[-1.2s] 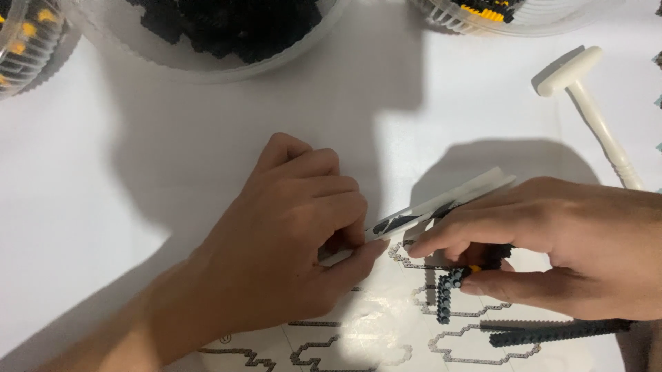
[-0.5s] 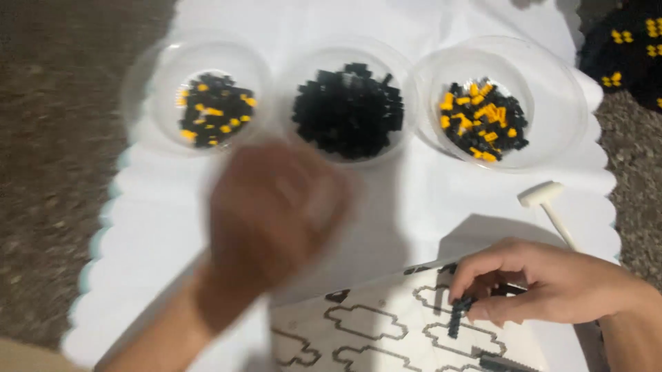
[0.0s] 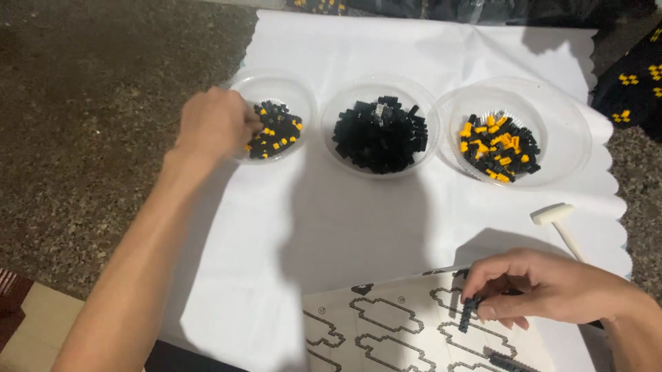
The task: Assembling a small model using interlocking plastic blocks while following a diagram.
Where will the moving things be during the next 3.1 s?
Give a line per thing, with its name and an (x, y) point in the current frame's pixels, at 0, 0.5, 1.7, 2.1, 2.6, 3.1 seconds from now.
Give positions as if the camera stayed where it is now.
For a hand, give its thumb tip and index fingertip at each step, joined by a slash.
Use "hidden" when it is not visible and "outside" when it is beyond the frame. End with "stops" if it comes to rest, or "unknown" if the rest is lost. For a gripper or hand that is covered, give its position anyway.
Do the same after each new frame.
left hand: (249, 130)/(255, 126) (253, 128)/(257, 128) (276, 118)/(280, 127) (269, 111)/(269, 119) (273, 107)/(268, 108) (282, 93)/(275, 91)

